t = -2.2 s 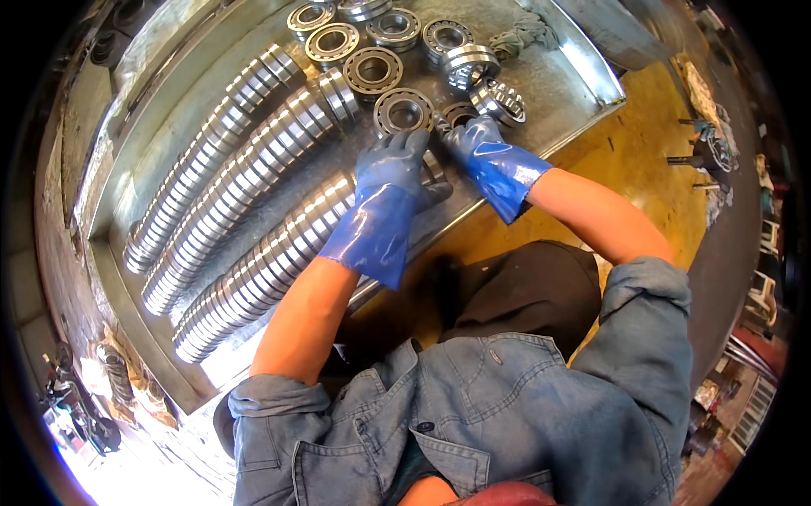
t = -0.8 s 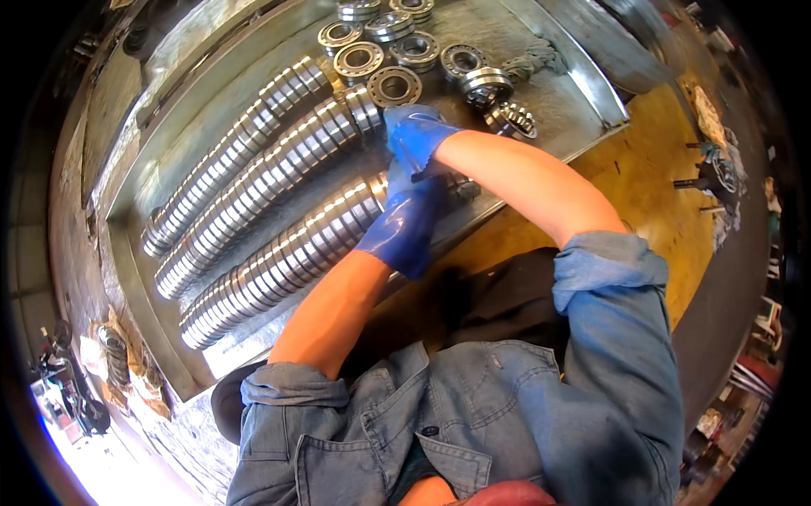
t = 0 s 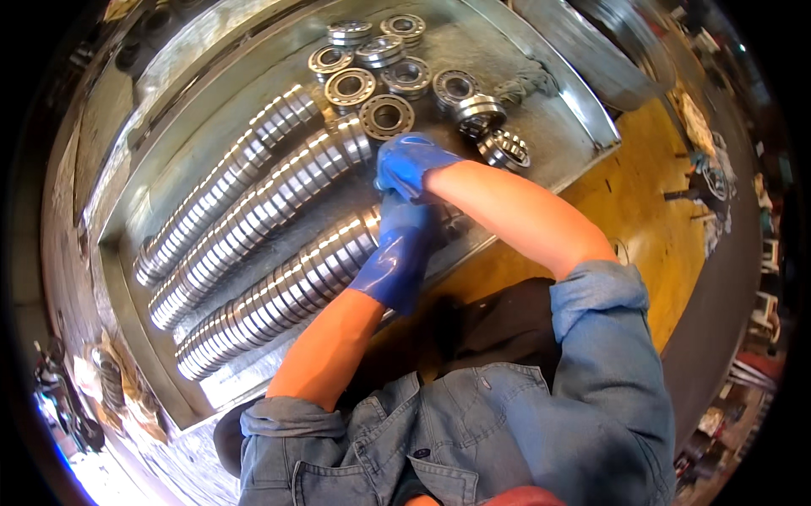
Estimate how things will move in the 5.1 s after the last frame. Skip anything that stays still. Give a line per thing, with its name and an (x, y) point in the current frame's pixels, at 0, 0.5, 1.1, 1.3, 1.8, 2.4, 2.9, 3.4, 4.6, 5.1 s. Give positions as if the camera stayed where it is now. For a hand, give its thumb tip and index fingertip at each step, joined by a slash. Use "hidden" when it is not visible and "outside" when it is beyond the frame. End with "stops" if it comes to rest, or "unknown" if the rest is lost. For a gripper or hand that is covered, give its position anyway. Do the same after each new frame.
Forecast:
steel bearing with exposed rollers: (504, 151) (504, 151) (504, 151) (504, 151) (504, 151) (496, 145) (498, 140) (432, 146) (403, 162) (385, 185)
left hand: (436, 225)/(429, 208) (438, 223)/(434, 199) (433, 213)/(427, 197) (447, 214)/(437, 175) (454, 211)/(438, 167) (459, 213)/(441, 172) (461, 209)/(441, 165) (363, 147)/(395, 146) (361, 152)/(371, 138) (364, 177)/(383, 158)
right hand: (390, 178)/(391, 175) (397, 175)/(400, 168) (382, 175)/(387, 169) (410, 168)/(410, 165) (457, 158)/(466, 179) (500, 164)/(490, 127) (521, 135)/(513, 126) (455, 127)/(440, 120) (409, 136)/(401, 138) (399, 158)/(397, 138)

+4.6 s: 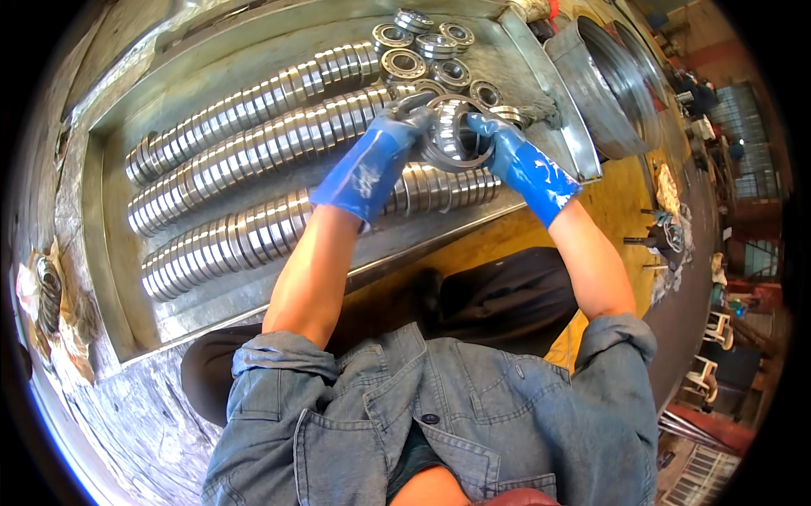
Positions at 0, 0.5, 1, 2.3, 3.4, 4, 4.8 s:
steel bearing with exposed rollers: (456, 133) (443, 143) (437, 131) (405, 127) (506, 177) (498, 169) (490, 159)
left hand: (431, 112)/(434, 107) (443, 125)/(446, 123) (397, 104)/(423, 106) (438, 126)/(431, 121) (466, 188)/(459, 149) (429, 119)/(418, 77) (398, 111)/(413, 72)
right hand: (469, 115)/(457, 116) (462, 126)/(457, 113) (454, 96)/(432, 103) (430, 107)/(415, 103) (501, 157)/(506, 149) (482, 149)/(490, 151) (432, 91)/(425, 80)

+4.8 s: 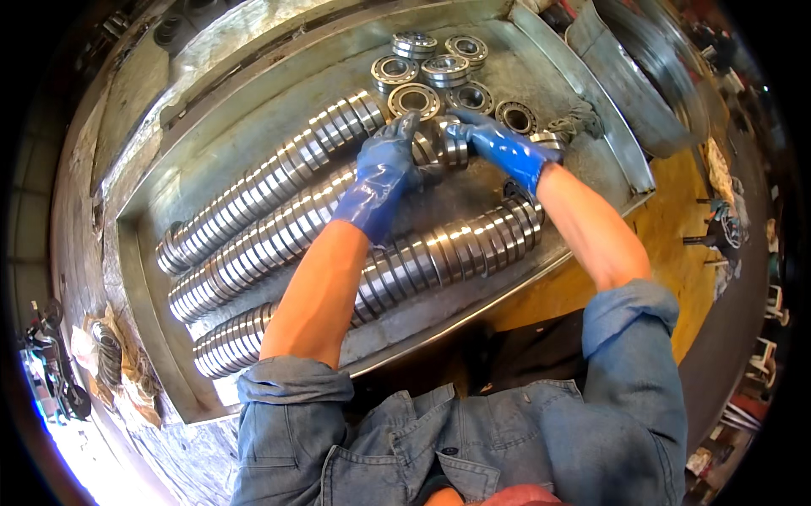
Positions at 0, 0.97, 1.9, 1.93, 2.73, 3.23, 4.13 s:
steel roller bearing: (413, 102) (398, 97) (386, 99) (386, 100) hidden hidden hidden
steel roller bearing: (394, 71) (394, 71) (381, 67) (381, 67) (376, 72) (376, 72) hidden
steel roller bearing: (445, 70) (445, 70) (445, 70) (445, 70) (437, 68) (434, 74) (399, 92)
left hand: (410, 163)/(416, 114) (441, 159)/(416, 117) (397, 125)/(377, 86) stops
right hand: (443, 130)/(435, 115) (389, 98)/(387, 81) (386, 76)/(380, 68) (384, 76)/(380, 67) (411, 55)/(424, 35) (434, 80)/(427, 58) (400, 47)/(406, 36)

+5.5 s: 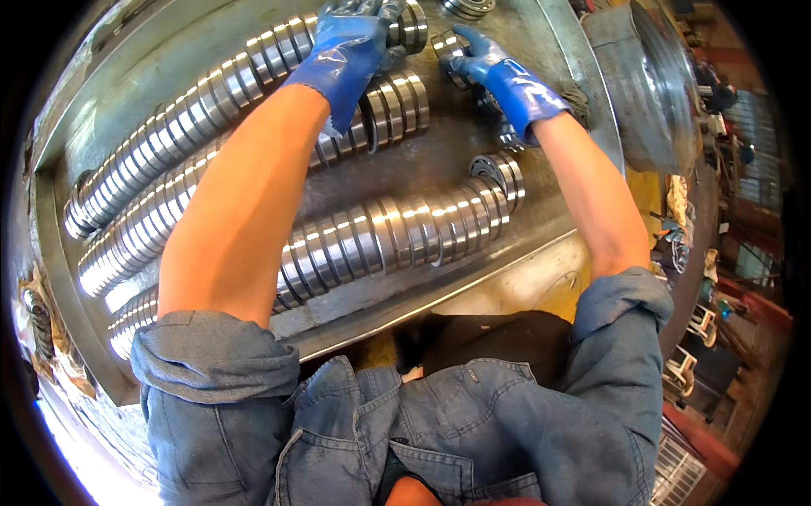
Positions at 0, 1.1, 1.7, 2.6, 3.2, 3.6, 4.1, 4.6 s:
steel roller bearing: (452, 58) (415, 24) (415, 24) hidden hidden hidden hidden hidden
steel roller bearing: (489, 101) (484, 78) (484, 36) (431, 27) (431, 27) (431, 27) hidden hidden
steel roller bearing: (469, 6) (469, 6) (469, 6) outside (468, 52) (454, 95) (459, 107) (459, 107)
left hand: (399, 45)/outside (394, 52)/(396, 4) (405, 58)/(406, 4) (396, 42)/(405, 1) (407, 57)/(401, 19) (418, 58)/(412, 17) (414, 60)/(418, 13) (430, 56)/(440, 15)
right hand: (442, 55)/(451, 32) (482, 68)/(482, 55) (475, 12)/(470, 8) outside (454, 53)/(461, 29) (458, 66)/(444, 58) outside (407, 0)/outside

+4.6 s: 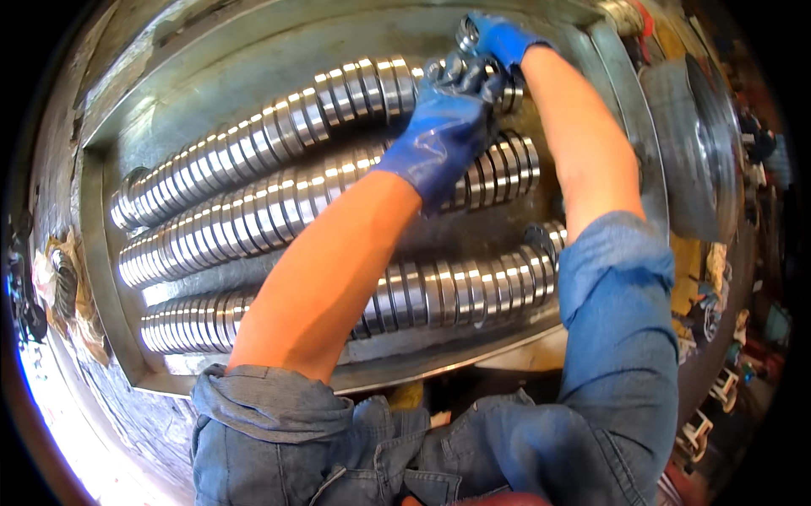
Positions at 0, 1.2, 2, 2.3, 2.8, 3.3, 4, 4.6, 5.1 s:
steel bearing with exposed rollers: (573, 200) (573, 200) (573, 200) (573, 200) (573, 200) (574, 204) (576, 209) (552, 159) (561, 177)
steel roller bearing: (474, 37) (535, 95) (523, 125) stops
steel roller bearing: hidden (532, 152) (532, 143) (536, 147) (543, 168) (541, 169) (538, 170) hidden hidden
left hand: (494, 115)/(508, 73) (479, 112)/(482, 68) (476, 108)/(482, 79) (487, 112)/(493, 85) (476, 106)/(478, 76) (479, 126)/(480, 108) (487, 114)/(494, 84) (479, 118)/(483, 84) (485, 121)/(492, 87)
right hand: (472, 46)/(472, 24) (505, 63)/(498, 53) (529, 134)/(531, 118) (541, 138)/(547, 131) (543, 134)/(549, 145) (587, 146)/(598, 141) (562, 193)/(586, 183) (534, 142)/(544, 117) (550, 150)/(556, 145)

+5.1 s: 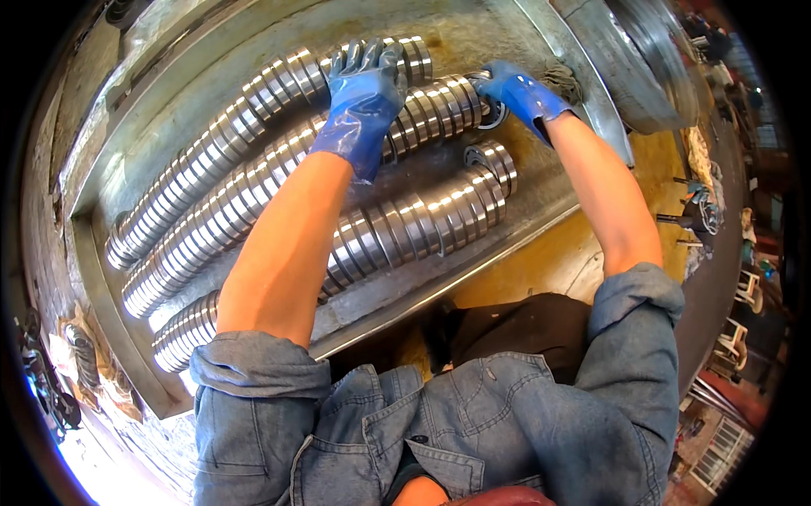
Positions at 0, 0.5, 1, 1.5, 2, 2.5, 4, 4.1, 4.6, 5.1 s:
steel bearing with exposed rollers: (488, 101) (479, 93) (484, 103) (471, 101) (458, 112) (458, 112) (458, 112) (458, 112) hidden hidden
long row of steel bearings: (241, 120) (241, 120) (241, 120) (247, 125) (260, 135) (282, 125) (253, 151) (254, 153) (215, 192) (195, 216)
long row of steel bearings: (272, 171) (272, 171) (272, 171) (272, 171) (272, 171) (313, 166) (292, 205) (289, 211) (289, 211) (226, 263)
left hand: (399, 74)/(396, 44) (398, 75)/(391, 46) (398, 75)/(392, 48) (279, 71)/(271, 53) (253, 94)/(252, 84) (308, 60)/(290, 66) (253, 102)/(243, 98) (222, 120)/(210, 126) (191, 147)/(184, 148) (135, 212)/(132, 191)
right hand: (476, 85)/(484, 80) (464, 68)/(475, 67) (479, 68)/(479, 74) (471, 53)/(463, 50) (459, 49)/(448, 46) (375, 22)/(368, 25) (428, 64)/(423, 64) (380, 60)/(373, 61) (219, 119)/(227, 116) (159, 182)/(167, 175)

